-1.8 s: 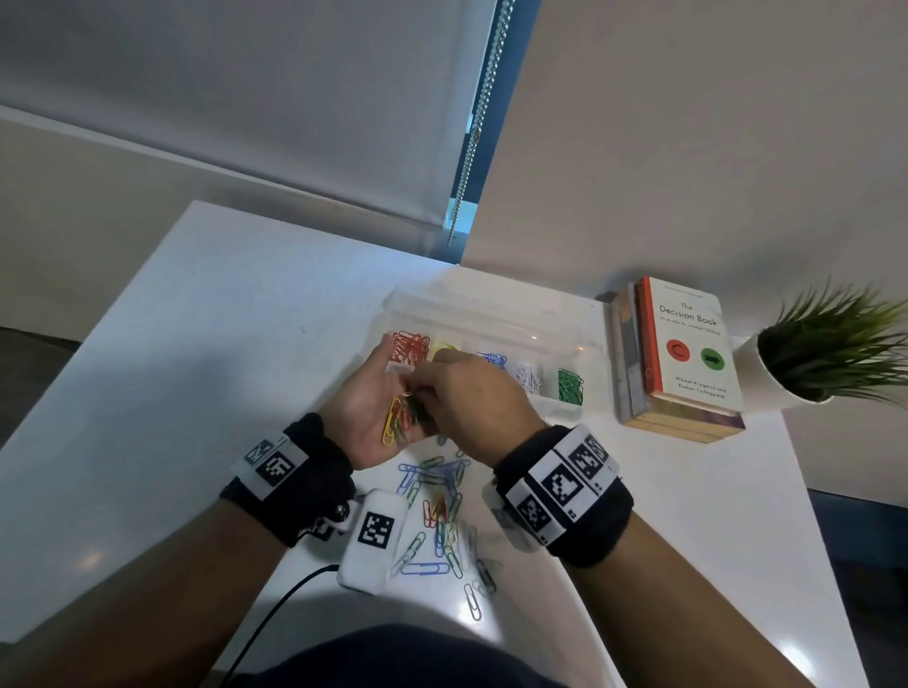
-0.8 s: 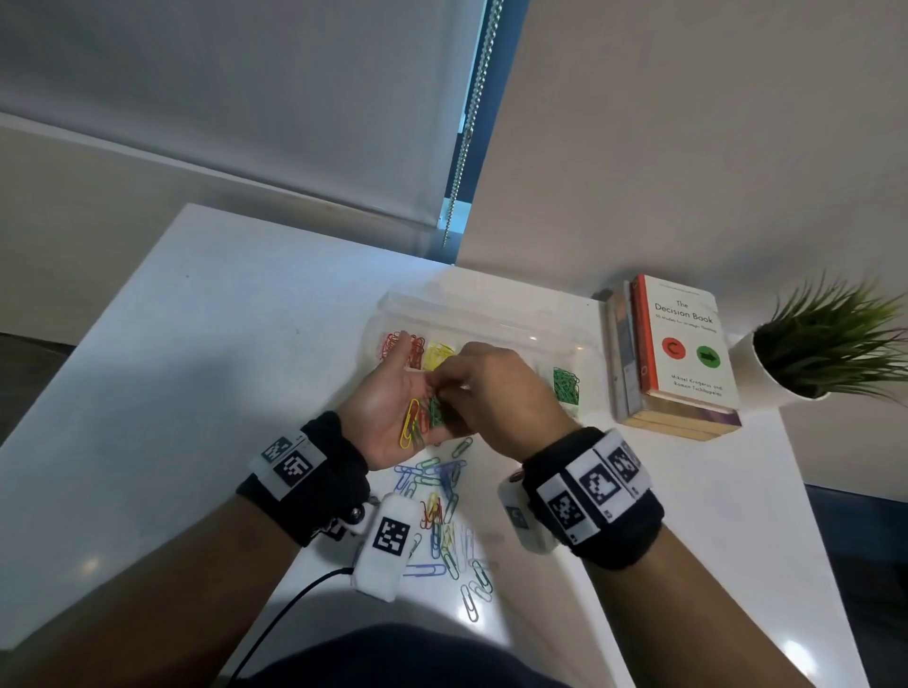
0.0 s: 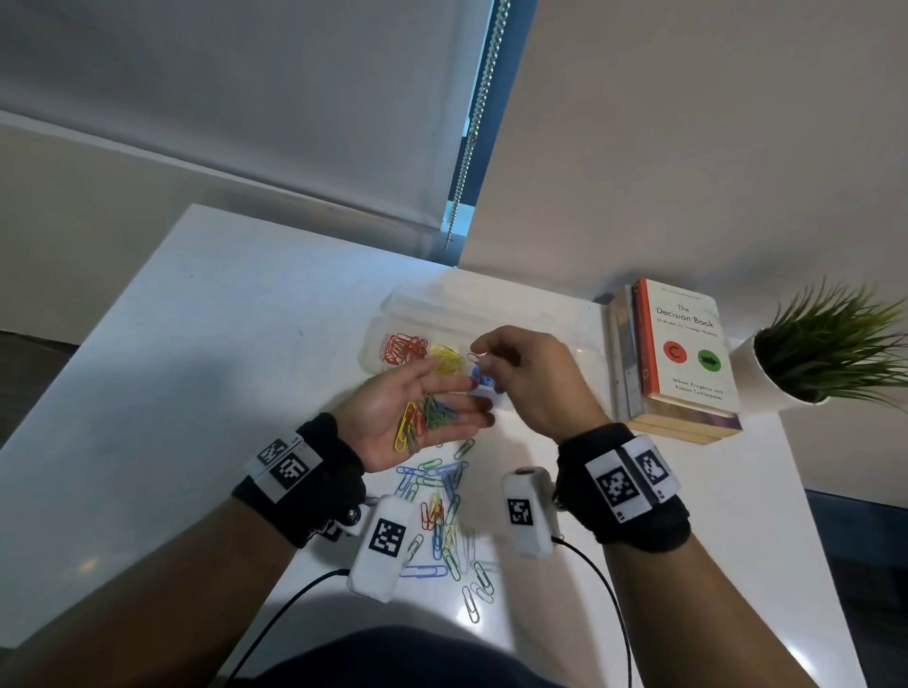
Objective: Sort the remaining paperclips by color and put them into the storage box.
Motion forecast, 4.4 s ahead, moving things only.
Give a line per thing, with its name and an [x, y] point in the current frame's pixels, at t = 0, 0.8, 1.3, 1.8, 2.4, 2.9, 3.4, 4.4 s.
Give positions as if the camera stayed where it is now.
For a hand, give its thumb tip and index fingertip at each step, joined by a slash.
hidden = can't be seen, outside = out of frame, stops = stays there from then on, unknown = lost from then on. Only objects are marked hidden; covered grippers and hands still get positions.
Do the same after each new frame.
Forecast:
small handful of mixed paperclips: [420, 418] [385, 409] [403, 414] [407, 420] [392, 409] [406, 405] [430, 403] [405, 413]
few green paperclips: [436, 411] [399, 393] [434, 383] [468, 374] [506, 344] [557, 354] hidden hidden
blue paperclip: hidden hidden hidden hidden [422, 383] [437, 380] [468, 379] [503, 358]
few yellow paperclips: [406, 424] [378, 413] [400, 416] [400, 421] [384, 415] [399, 408] [423, 404] [397, 414]
left hand: [435, 352]/[478, 390] [363, 325]/[448, 359] [385, 326]/[468, 364] [438, 365]/[474, 376] [424, 363]/[446, 366] [434, 357]/[463, 362] [450, 339]/[492, 360] [435, 365]/[464, 369]
right hand: [485, 359]/[475, 356] [404, 385]/[409, 381] [423, 400]/[420, 399] [478, 385]/[475, 394] [515, 360]/[508, 365] [563, 363]/[556, 369] [585, 378]/[576, 384] [510, 357]/[502, 358]

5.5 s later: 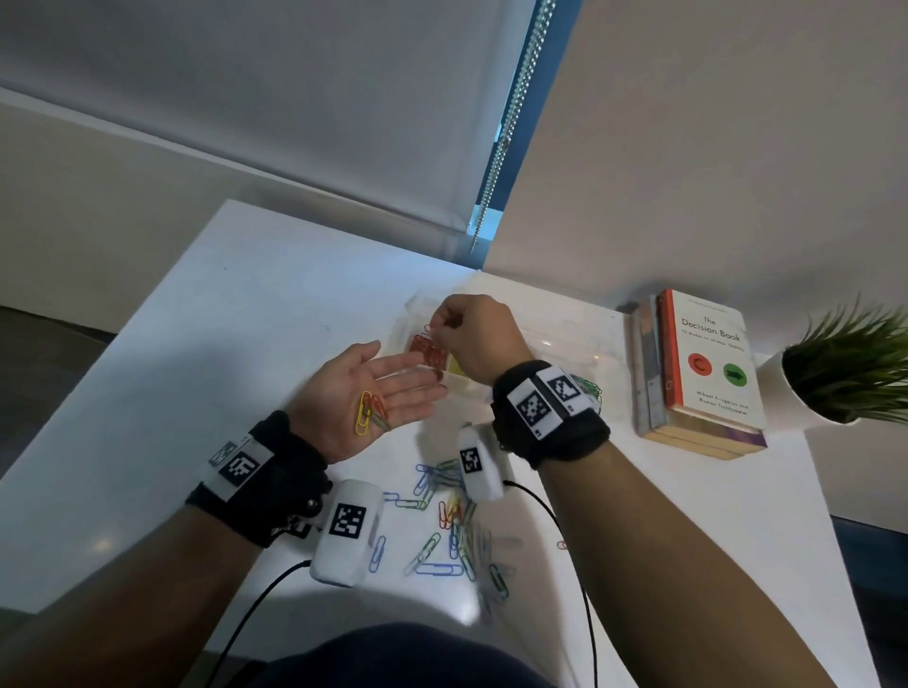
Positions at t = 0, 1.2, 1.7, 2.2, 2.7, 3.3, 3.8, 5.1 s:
small handful of mixed paperclips: [370, 411] [393, 410] [422, 408] [418, 405] [414, 402] hidden hidden hidden
large bunch of mixed paperclips: [450, 516] [450, 516] [450, 516] [450, 516] [450, 516] [450, 516] [450, 516] [471, 523]
few yellow paperclips: [363, 413] [393, 413] [422, 411] [472, 388] [478, 351] hidden hidden hidden
left hand: [383, 345]/[425, 361] [417, 353]/[444, 359] [414, 333]/[464, 355] [468, 368]/[475, 377] [411, 337]/[454, 357] [406, 325]/[466, 353] [388, 329]/[407, 331] [451, 603]/[463, 483]
right hand: [437, 331]/[432, 334] [465, 455]/[465, 447] [410, 437]/[431, 429] [490, 395]/[483, 409] [490, 349]/[486, 358] [425, 397]/[415, 390] [441, 340]/[439, 330] [557, 556]/[571, 511]

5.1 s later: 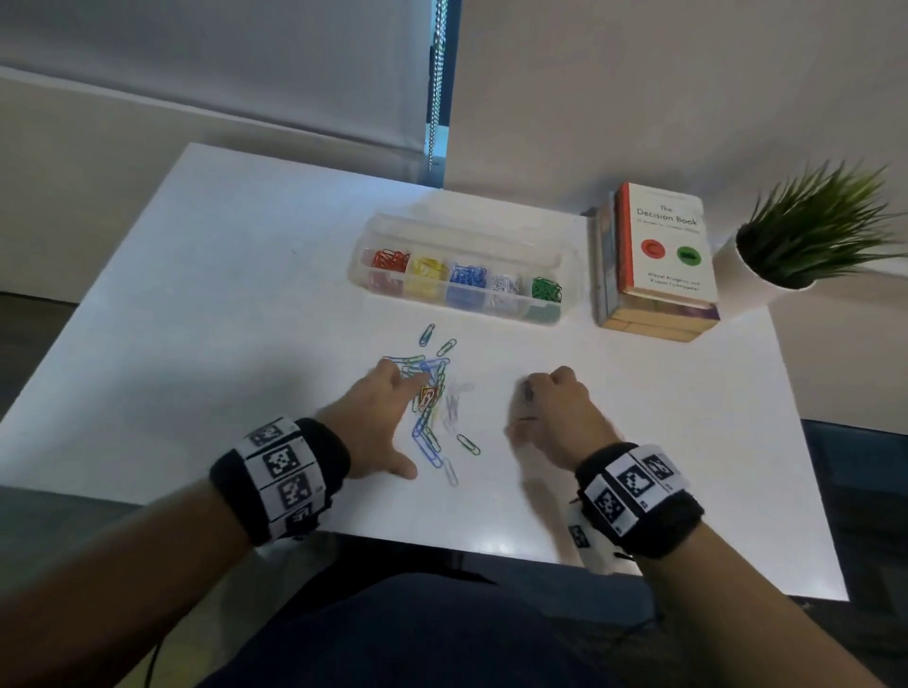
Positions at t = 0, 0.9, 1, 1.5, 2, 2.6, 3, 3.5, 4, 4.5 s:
large bunch of mixed paperclips: [427, 397] [426, 381] [431, 382] [451, 376] [442, 378] [451, 328] [397, 345] [396, 342] [386, 339] [366, 325]
blue paperclip: hidden hidden hidden hidden hidden hidden hidden hidden [431, 306] [482, 258]
left hand: [418, 469]/[426, 372] [403, 401]/[422, 321] [388, 417]/[415, 325] [437, 391]/[455, 335] [417, 332]/[425, 317] [422, 299]/[450, 321] [417, 315]/[441, 316] [422, 312]/[427, 331] [406, 308]/[427, 331] [382, 292]/[409, 301]
right hand: [517, 429]/[531, 394] [472, 412]/[481, 367] [513, 437]/[520, 395] [460, 409]/[464, 349] [444, 382]/[434, 373] [451, 344]/[443, 340] [413, 339]/[392, 329] [436, 309]/[436, 302] [446, 302]/[446, 308] [501, 249]/[492, 257]

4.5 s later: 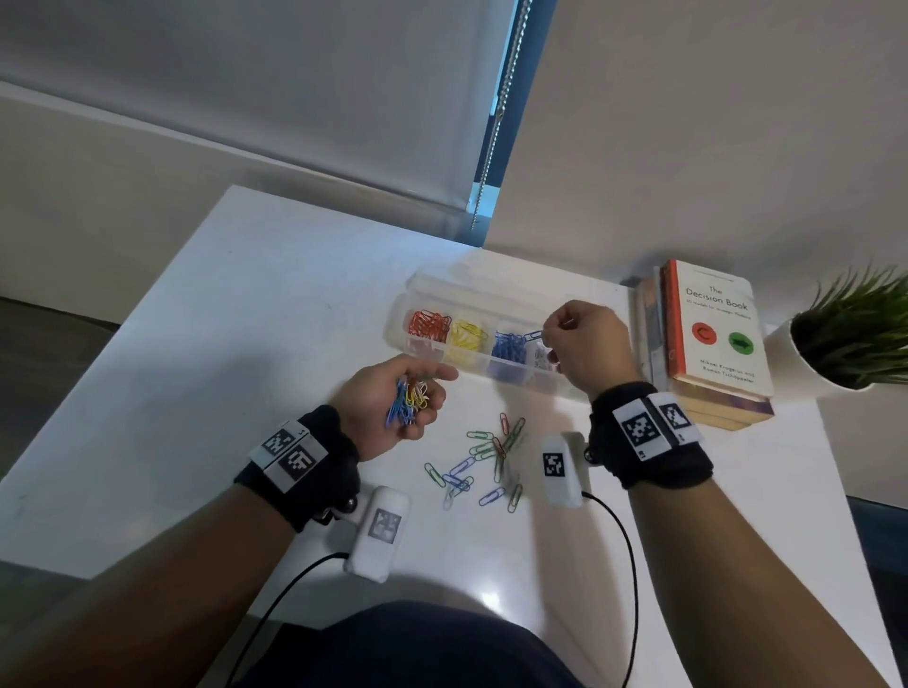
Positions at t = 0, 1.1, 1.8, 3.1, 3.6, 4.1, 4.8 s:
large bunch of mixed paperclips: [407, 401] [443, 412] [460, 394] [459, 382] [453, 369] [448, 369] [444, 367]
left hand: [427, 366]/[454, 378] [463, 365]/[474, 400] [471, 351]/[510, 382] [461, 341]/[495, 346] [455, 343]/[478, 348] [442, 333]/[462, 338] [440, 329]/[475, 341]
right hand: [553, 328]/[544, 336] [470, 391]/[463, 388] [613, 358]/[603, 361] [492, 366]/[493, 359] [462, 386]/[456, 393] [512, 355]/[510, 374] [446, 387]/[452, 388]

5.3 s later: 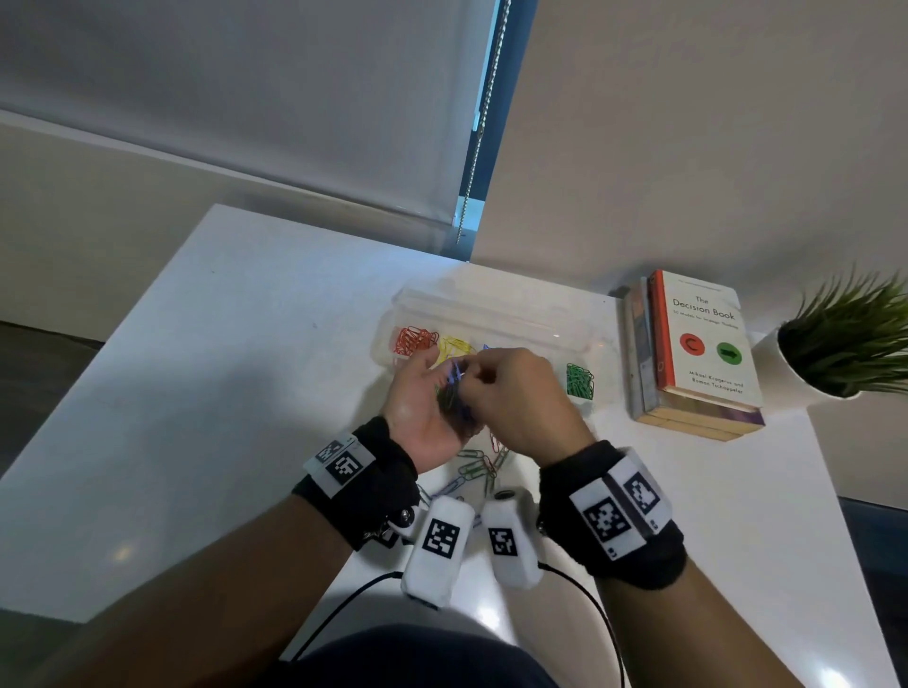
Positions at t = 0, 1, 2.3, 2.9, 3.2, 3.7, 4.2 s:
large bunch of mixed paperclips: [453, 397] [449, 413] [446, 426] [448, 423] [434, 418] [423, 411] [435, 415]
yellow paperclip: hidden hidden [456, 406] [481, 393] [487, 373] hidden hidden
left hand: [441, 349]/[478, 359] [442, 338]/[485, 382] [454, 375]/[488, 392] [474, 386]/[501, 388] [448, 372]/[482, 381] [436, 378]/[470, 362] [444, 389]/[478, 369]
right hand: [465, 382]/[467, 400] [470, 375]/[466, 385] [458, 413]/[472, 415] [494, 393]/[498, 399] [502, 374]/[502, 381] [451, 391]/[452, 396] [457, 399]/[453, 408]

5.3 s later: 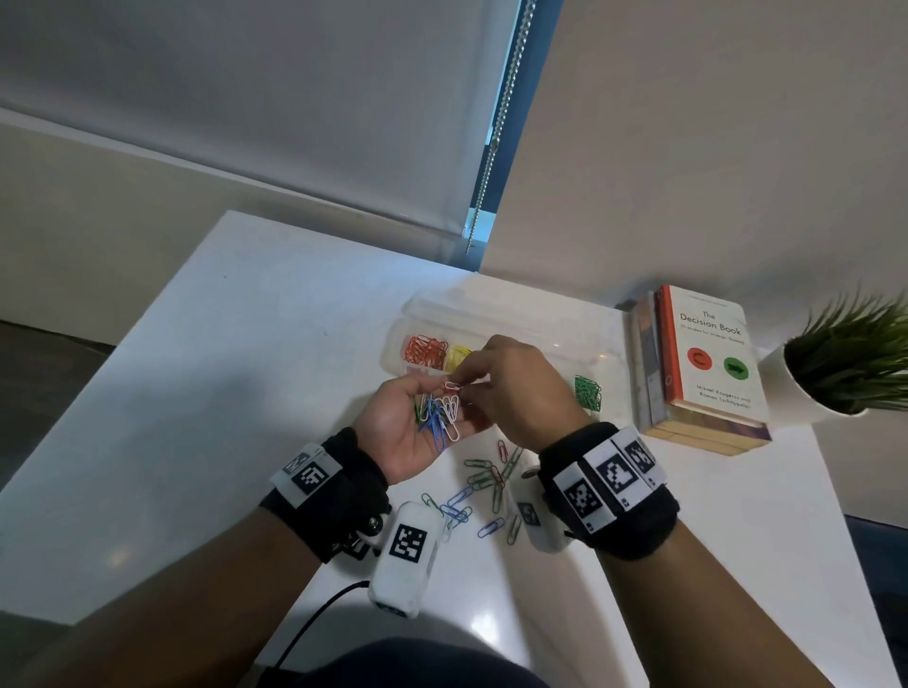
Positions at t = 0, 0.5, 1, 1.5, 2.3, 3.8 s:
large bunch of mixed paperclips: [437, 416] [444, 410] [448, 416] [449, 423] [448, 408] [447, 397]
left hand: [450, 381]/[482, 377] [450, 378]/[486, 370] [461, 383]/[495, 371] [462, 389]/[491, 384] [458, 372]/[491, 365] [459, 356]/[484, 355]
right hand: [462, 386]/[451, 379] [486, 388]/[470, 393] [458, 395]/[462, 395] [468, 404]/[472, 404] [554, 364]/[557, 360] [568, 367]/[564, 372]

